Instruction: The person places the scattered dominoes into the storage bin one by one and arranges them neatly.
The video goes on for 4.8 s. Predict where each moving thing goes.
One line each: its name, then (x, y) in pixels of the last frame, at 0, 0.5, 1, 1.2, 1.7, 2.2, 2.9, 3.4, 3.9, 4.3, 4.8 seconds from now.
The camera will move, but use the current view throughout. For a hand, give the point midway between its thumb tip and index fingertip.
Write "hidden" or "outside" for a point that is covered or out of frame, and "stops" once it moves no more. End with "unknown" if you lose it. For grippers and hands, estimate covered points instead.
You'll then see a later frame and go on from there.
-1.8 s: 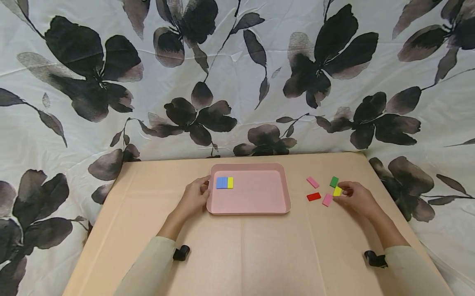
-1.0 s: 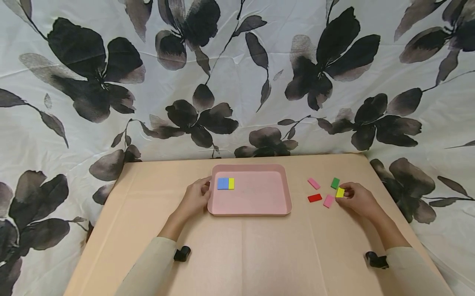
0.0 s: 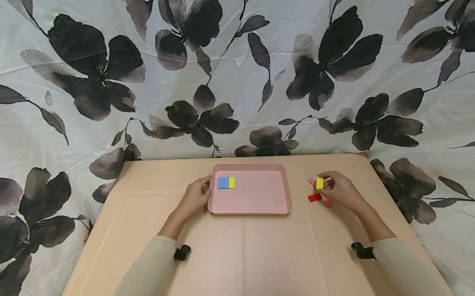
yellow domino: (320, 183) (298, 181) (278, 176) (271, 177) (257, 177) (248, 179) (240, 179) (238, 184) stops
right hand: (319, 185) (297, 183) (276, 179) (269, 179) (255, 179) (246, 181) (237, 182) stops

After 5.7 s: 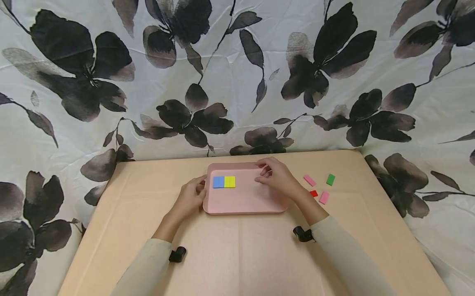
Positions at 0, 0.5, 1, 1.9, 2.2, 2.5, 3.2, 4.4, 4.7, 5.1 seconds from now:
red domino: (314, 193) (314, 193) (314, 193) (311, 199) (311, 199) (309, 197) (292, 187) (251, 177) (246, 178) (241, 181)
right hand: (254, 173) (281, 175) (301, 186) (309, 200) (310, 200) (308, 198) (291, 188) (249, 179) (243, 180) (238, 183)

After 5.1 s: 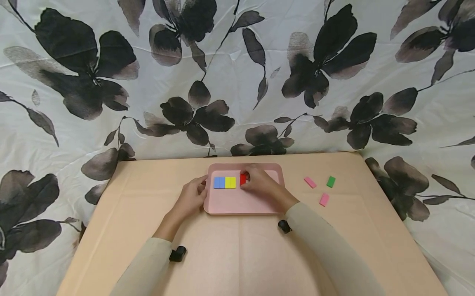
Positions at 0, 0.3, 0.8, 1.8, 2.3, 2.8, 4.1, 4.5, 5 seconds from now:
right hand: (239, 182) (238, 183) (236, 185) (236, 182) (234, 181) (235, 181) (266, 178) (287, 177) (306, 177)

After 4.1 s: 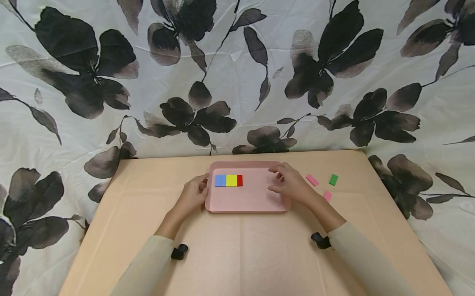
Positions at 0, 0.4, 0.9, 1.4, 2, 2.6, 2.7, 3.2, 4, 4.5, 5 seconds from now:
pink domino: (312, 179) (312, 179) (312, 179) (312, 180) (310, 179) (309, 180) (309, 180) (301, 175) (271, 167) (255, 169) (249, 173)
right hand: (268, 181) (289, 181) (309, 180) (310, 180) (308, 180) (307, 180) (308, 181) (300, 176) (267, 168) (252, 172) (245, 177)

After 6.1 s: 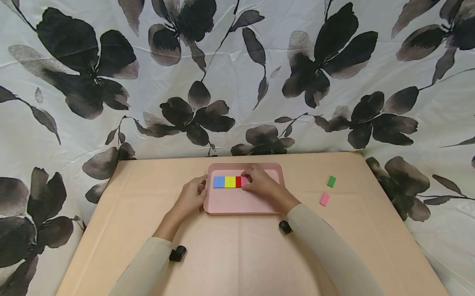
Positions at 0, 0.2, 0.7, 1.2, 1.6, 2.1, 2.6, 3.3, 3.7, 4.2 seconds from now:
pink domino: (324, 199) (324, 199) (324, 199) (324, 199) (324, 199) hidden hidden (328, 195) (329, 191) (327, 186)
right hand: (240, 184) (240, 183) (240, 183) (241, 181) (250, 174) (277, 175) (305, 183) (322, 197) (323, 196) (321, 192)

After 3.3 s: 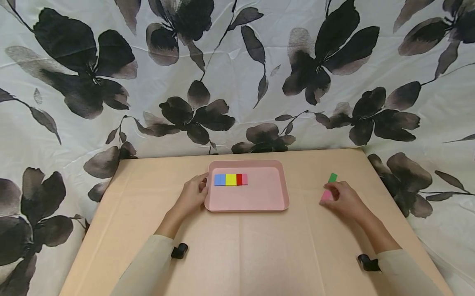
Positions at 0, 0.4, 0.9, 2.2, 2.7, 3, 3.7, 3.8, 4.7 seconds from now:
pink domino: (326, 196) (326, 192) (323, 188) (278, 172) (261, 173) (255, 175) (250, 177) (250, 177) (249, 183)
right hand: (322, 195) (324, 195) (322, 191) (275, 175) (258, 176) (251, 178) (247, 180) (247, 180) (246, 185)

